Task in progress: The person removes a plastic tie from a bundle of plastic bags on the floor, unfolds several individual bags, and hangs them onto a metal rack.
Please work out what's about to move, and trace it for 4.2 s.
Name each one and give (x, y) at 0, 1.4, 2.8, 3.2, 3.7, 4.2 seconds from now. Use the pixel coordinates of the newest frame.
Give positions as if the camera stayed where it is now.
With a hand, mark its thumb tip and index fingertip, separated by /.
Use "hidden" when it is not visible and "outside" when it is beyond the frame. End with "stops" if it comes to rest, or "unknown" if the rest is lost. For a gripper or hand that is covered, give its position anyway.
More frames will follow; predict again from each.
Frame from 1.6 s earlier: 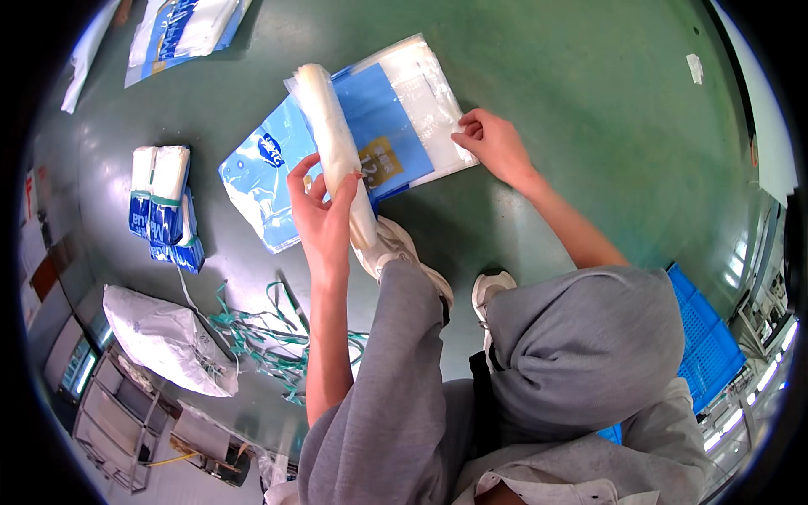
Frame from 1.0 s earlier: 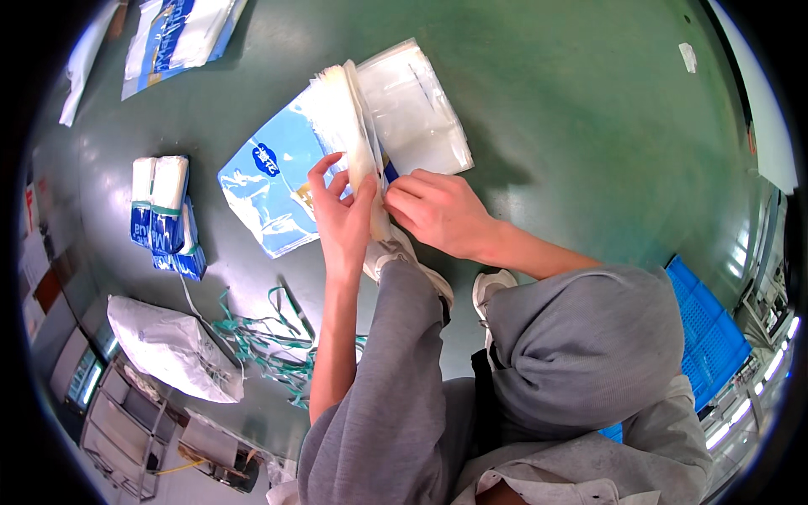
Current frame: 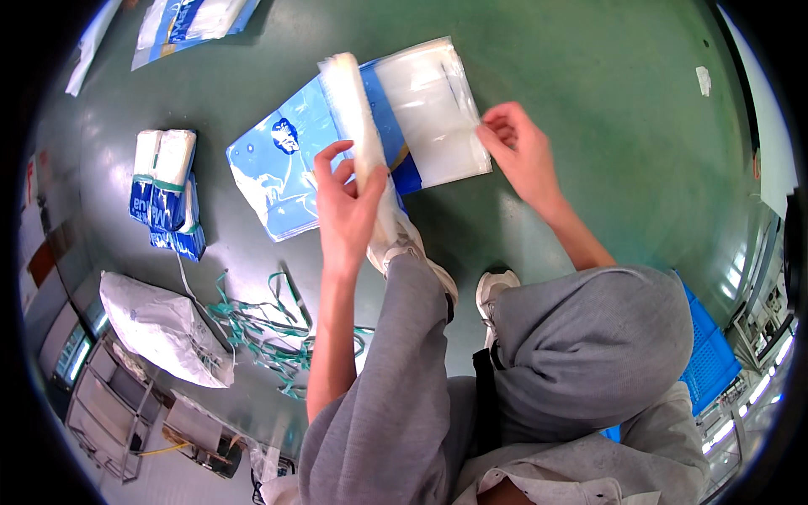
stack of long blue and white plastic bags: (347, 141) (340, 150) (341, 143) (334, 151) (305, 165) (276, 202)
left hand: (384, 171)/(349, 147) (411, 193)/(408, 165) (403, 164)/(374, 135) (395, 170)/(341, 110) (344, 217)/(289, 166) (362, 439)/(347, 428)
right hand: (477, 132)/(487, 118) (416, 160)/(421, 139) (414, 165)/(398, 127) (398, 164)/(375, 145) (363, 173)/(338, 154) (260, 185)/(237, 173)

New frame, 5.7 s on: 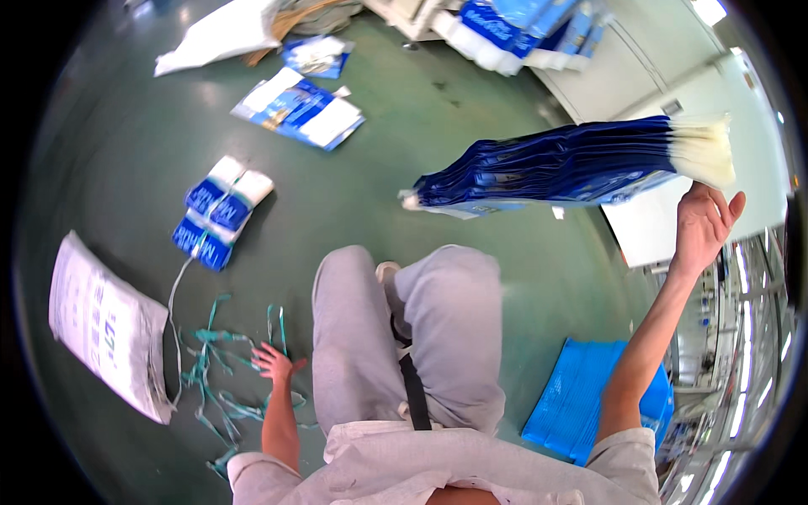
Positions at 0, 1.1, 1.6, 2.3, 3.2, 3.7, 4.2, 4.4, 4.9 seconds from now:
stack of long blue and white plastic bags: (568, 164) (574, 139) (555, 217) hidden (481, 270) (569, 342) (581, 206) (581, 183) (587, 352)
right hand: (738, 202)/(709, 147) (724, 155)/(704, 134) (664, 311)/(660, 294) unknown

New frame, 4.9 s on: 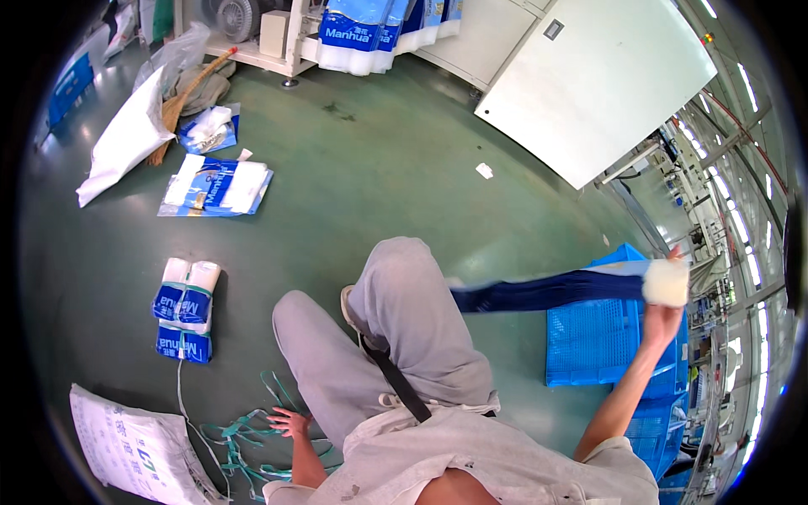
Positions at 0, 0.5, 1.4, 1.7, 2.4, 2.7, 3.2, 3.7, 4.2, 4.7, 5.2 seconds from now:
stack of long blue and white plastic bags: (562, 290) (745, 267) (398, 248) (506, 263) (508, 171) (512, 167) (595, 319) (438, 258) (323, 215) (383, 241) (507, 236)
left hand: (313, 415)/(271, 409) (319, 421)/(273, 418) (315, 416)/(279, 411) (282, 423)/(262, 416) (296, 420)/(269, 410) (292, 419)/(267, 409) (291, 419)/(269, 409) (298, 431)/(270, 421) (305, 434)/(276, 424) (314, 422)/(275, 416) (298, 420)/(271, 411)
right hand: (682, 284)/(678, 254) (700, 33)/(696, 25) (512, 231)/(497, 245) (627, 183)/(599, 185) (652, 123)/(612, 107) (674, 181)/(644, 152) (723, 310)/(715, 290) outside (390, 301)/(390, 288) (503, 217)/(484, 234) (622, 94)/(569, 95)

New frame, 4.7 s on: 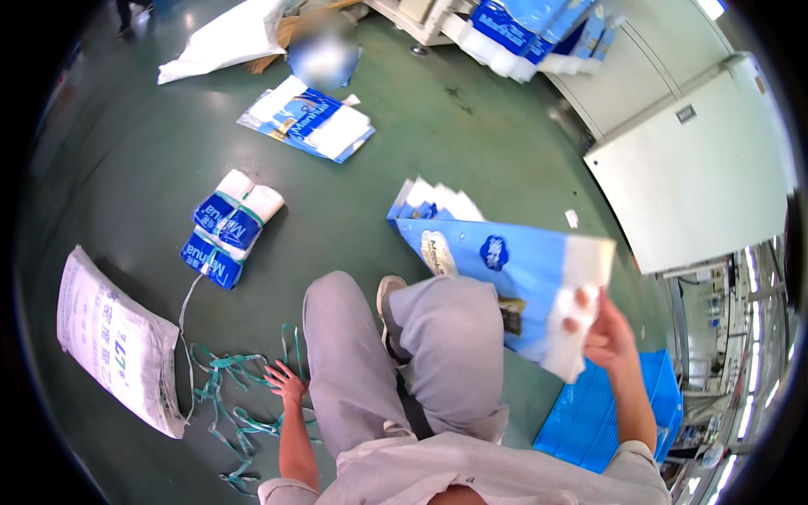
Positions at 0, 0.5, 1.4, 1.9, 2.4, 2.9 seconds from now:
stack of long blue and white plastic bags: (486, 256) (615, 318) (598, 266) (665, 443) (545, 112) (443, 228)
left hand: (311, 381)/(276, 360) (296, 373)/(274, 353) (304, 372)/(276, 351) (315, 378)/(277, 355) (318, 377)/(295, 354) (317, 381)/(279, 360)
right hand: (607, 290)/(585, 298) (758, 241)/(725, 220) (720, 338)/(703, 299) unknown

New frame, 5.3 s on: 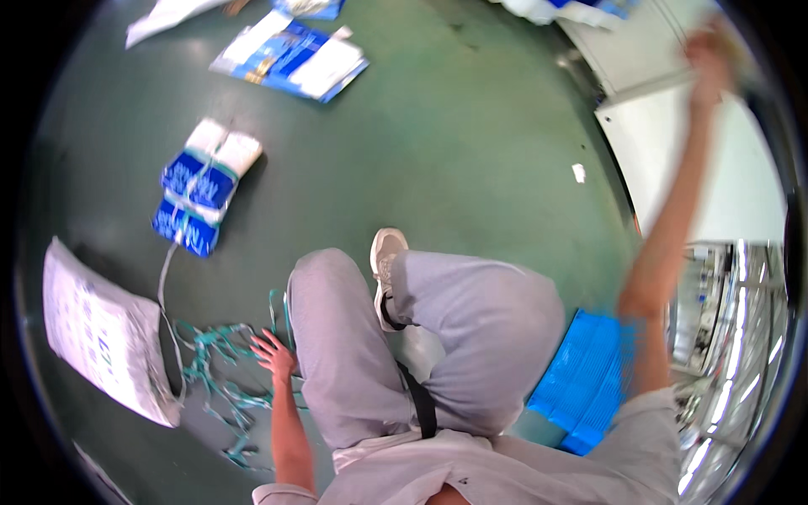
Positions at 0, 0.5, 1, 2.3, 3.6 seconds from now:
stack of long blue and white plastic bags: hidden (460, 149) (552, 214) hidden hidden
left hand: (280, 359)/(251, 341) (312, 360)/(273, 338) (302, 360)/(286, 338) unknown
right hand: (567, 40)/(570, 48) (471, 280)/(470, 271) (659, 273)/(645, 291) unknown

